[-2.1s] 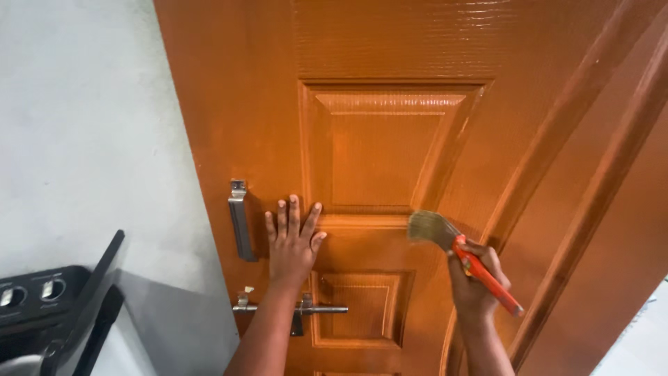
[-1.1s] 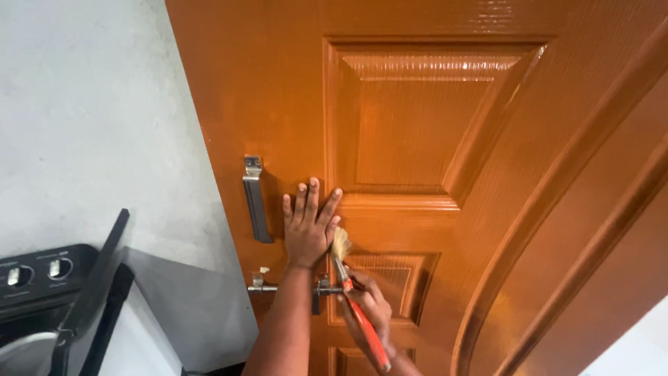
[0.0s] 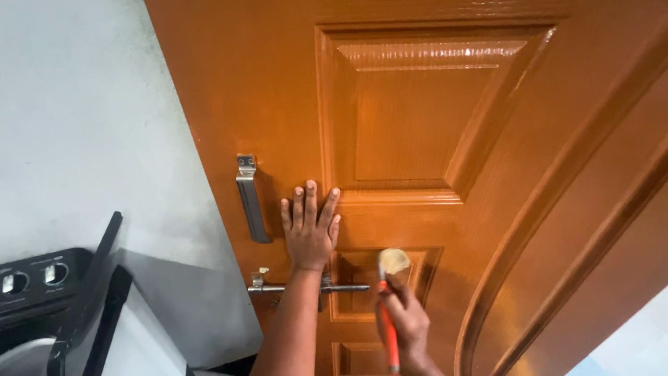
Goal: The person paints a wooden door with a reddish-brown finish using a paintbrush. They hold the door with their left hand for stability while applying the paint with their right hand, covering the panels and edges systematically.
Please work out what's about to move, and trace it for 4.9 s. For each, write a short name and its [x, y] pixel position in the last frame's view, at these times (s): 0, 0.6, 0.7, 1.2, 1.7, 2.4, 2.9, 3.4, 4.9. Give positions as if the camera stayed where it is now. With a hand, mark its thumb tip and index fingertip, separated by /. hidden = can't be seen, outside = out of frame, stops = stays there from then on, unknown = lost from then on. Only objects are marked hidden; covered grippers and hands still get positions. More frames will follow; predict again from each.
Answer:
red-handled paintbrush: [386, 303] [364, 305] [383, 300] [443, 310] [431, 327] [428, 332] [431, 324] [411, 337] [362, 311]
left hand: [337, 215]/[335, 190] [337, 215]/[335, 190] [335, 215]/[334, 190] [365, 204]/[340, 187] [414, 204]/[404, 169] [409, 208]/[397, 172] [410, 208]/[398, 172] [406, 210]/[399, 177] [360, 215]/[352, 182]
right hand: [388, 295]/[387, 281] [368, 302]/[364, 284] [384, 298]/[380, 280] [436, 309]/[440, 305] [430, 328]/[429, 321] [427, 331]/[427, 325] [428, 331]/[423, 319] [415, 345]/[409, 330] [361, 314]/[359, 304]

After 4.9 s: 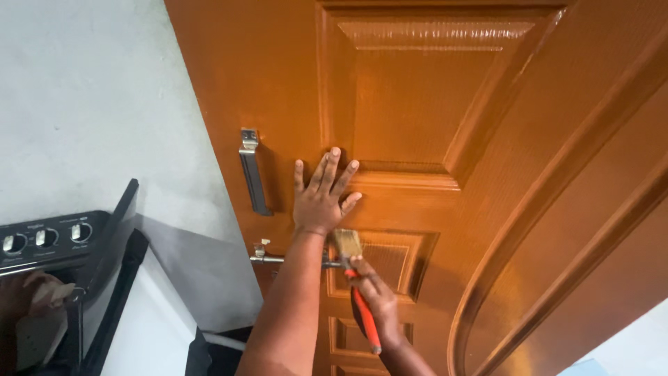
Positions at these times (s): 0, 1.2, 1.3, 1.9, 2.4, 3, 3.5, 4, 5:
red-handled paintbrush: [355, 284] [390, 272] [428, 274] [418, 300] [420, 304] [380, 326] [404, 259] [397, 277] [355, 310]
left hand: [361, 195]/[355, 162] [360, 196]/[355, 165] [361, 197]/[356, 165] [362, 195]/[357, 163] [364, 196]/[358, 164] [366, 210]/[354, 161] stops
right hand: [355, 287]/[353, 277] [391, 272]/[391, 260] [422, 268]/[426, 261] [418, 300]/[418, 295] [418, 302]/[416, 297] [383, 325]/[374, 311] [392, 261]/[398, 258] [388, 279]/[393, 274] [354, 310]/[353, 301]

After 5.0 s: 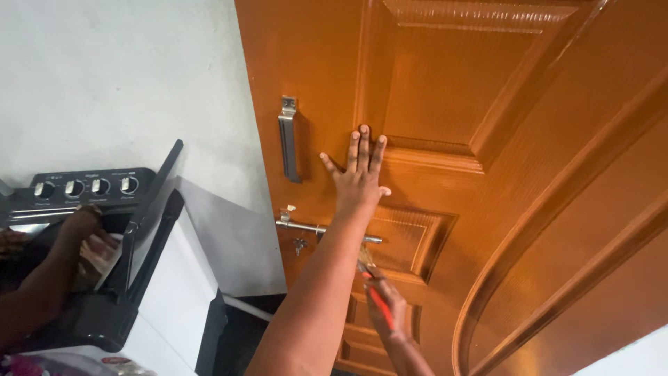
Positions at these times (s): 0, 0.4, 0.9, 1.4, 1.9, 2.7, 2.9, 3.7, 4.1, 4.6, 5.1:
red-handled paintbrush: [373, 286] [363, 304] [401, 270] [397, 282] [412, 292] [430, 328] [449, 304] [457, 317] [465, 325] [575, 248] [495, 303]
left hand: [391, 192]/[383, 136] [392, 194]/[384, 138] [391, 193]/[384, 138] [391, 190]/[383, 141] [392, 192]/[383, 142] [389, 191]/[380, 147] stops
right hand: [372, 286]/[372, 278] [364, 308]/[357, 297] [399, 259]/[394, 250] [397, 288]/[394, 276] [410, 286]/[403, 272] [429, 330]/[421, 314] [452, 302]/[443, 288] [459, 323]/[452, 310] [465, 322]/[457, 314] [565, 240]/[572, 239] [496, 306]/[493, 291]

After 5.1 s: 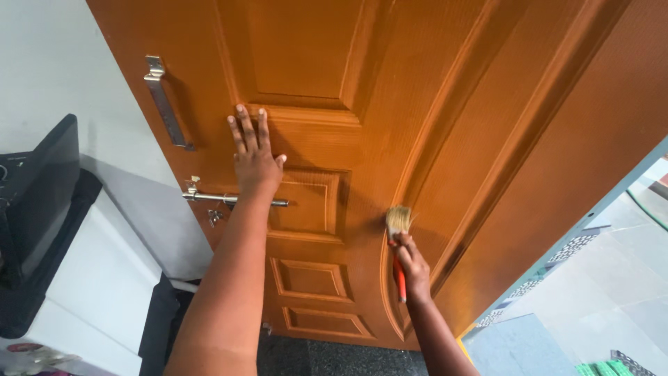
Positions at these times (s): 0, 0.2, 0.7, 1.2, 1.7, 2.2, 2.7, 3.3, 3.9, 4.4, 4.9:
red-handled paintbrush: [399, 251] [396, 273] [430, 225] [450, 210] [409, 287] [466, 197] [436, 233] [426, 271] [538, 165] [460, 264] [482, 235]
left hand: [284, 156]/[260, 108] [291, 160]/[264, 110] [373, 185]/[397, 129] [355, 171]/[396, 126] [352, 175]/[395, 129] [361, 177]/[393, 130] [358, 175]/[395, 132] [355, 176]/[395, 130] [351, 181]/[391, 131] [357, 175]/[393, 129] [353, 178]/[397, 132]
right hand: [400, 254]/[397, 240] [397, 279]/[391, 266] [427, 219]/[429, 219] [447, 203]/[446, 200] [411, 293]/[402, 279] [480, 185]/[470, 186] [442, 232]/[437, 219] [427, 272]/[423, 266] [528, 165]/[535, 164] [460, 264]/[454, 256] [497, 227]/[490, 223]

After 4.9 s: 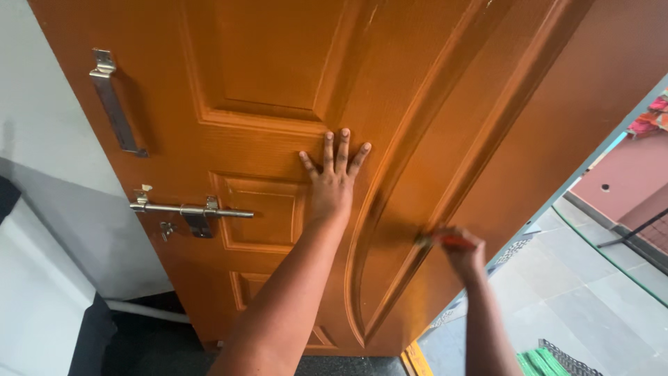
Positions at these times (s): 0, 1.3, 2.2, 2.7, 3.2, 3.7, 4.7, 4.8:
red-handled paintbrush: [444, 240] [430, 289] [440, 236] [508, 159] [425, 257] [418, 266] [446, 242] [433, 262]
left hand: [322, 189]/[366, 143] [318, 191]/[360, 147] [354, 190]/[349, 139] [392, 187]/[405, 132] [391, 186]/[404, 132] stops
right hand: [456, 232]/[450, 229] [422, 289]/[428, 285] [440, 240]/[439, 231] [496, 157]/[502, 154] [421, 263]/[421, 253] [419, 265]/[417, 265] [444, 245]/[445, 240] [432, 267]/[431, 260]

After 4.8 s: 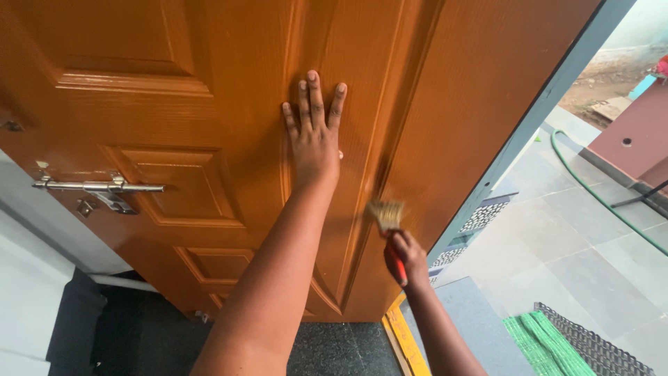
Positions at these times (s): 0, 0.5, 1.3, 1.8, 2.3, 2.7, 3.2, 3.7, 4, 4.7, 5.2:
red-handled paintbrush: [391, 240] [397, 222] [479, 118] [412, 257] [437, 215] [575, 111] [466, 216] [435, 263] [507, 181] [525, 179] [474, 243]
left hand: [337, 147]/[339, 82] [340, 146]/[340, 82] [342, 145]/[346, 85] [347, 148]/[349, 91] [347, 148]/[350, 91] stops
right hand: [390, 245]/[388, 238] [399, 222]/[402, 223] [484, 113]/[485, 110] [407, 261]/[404, 254] [437, 215]/[441, 214] [553, 108]/[564, 110] [465, 210]/[462, 207] [435, 259]/[433, 258] [500, 186]/[502, 181] [557, 183]/[535, 187] [467, 235]/[469, 239]

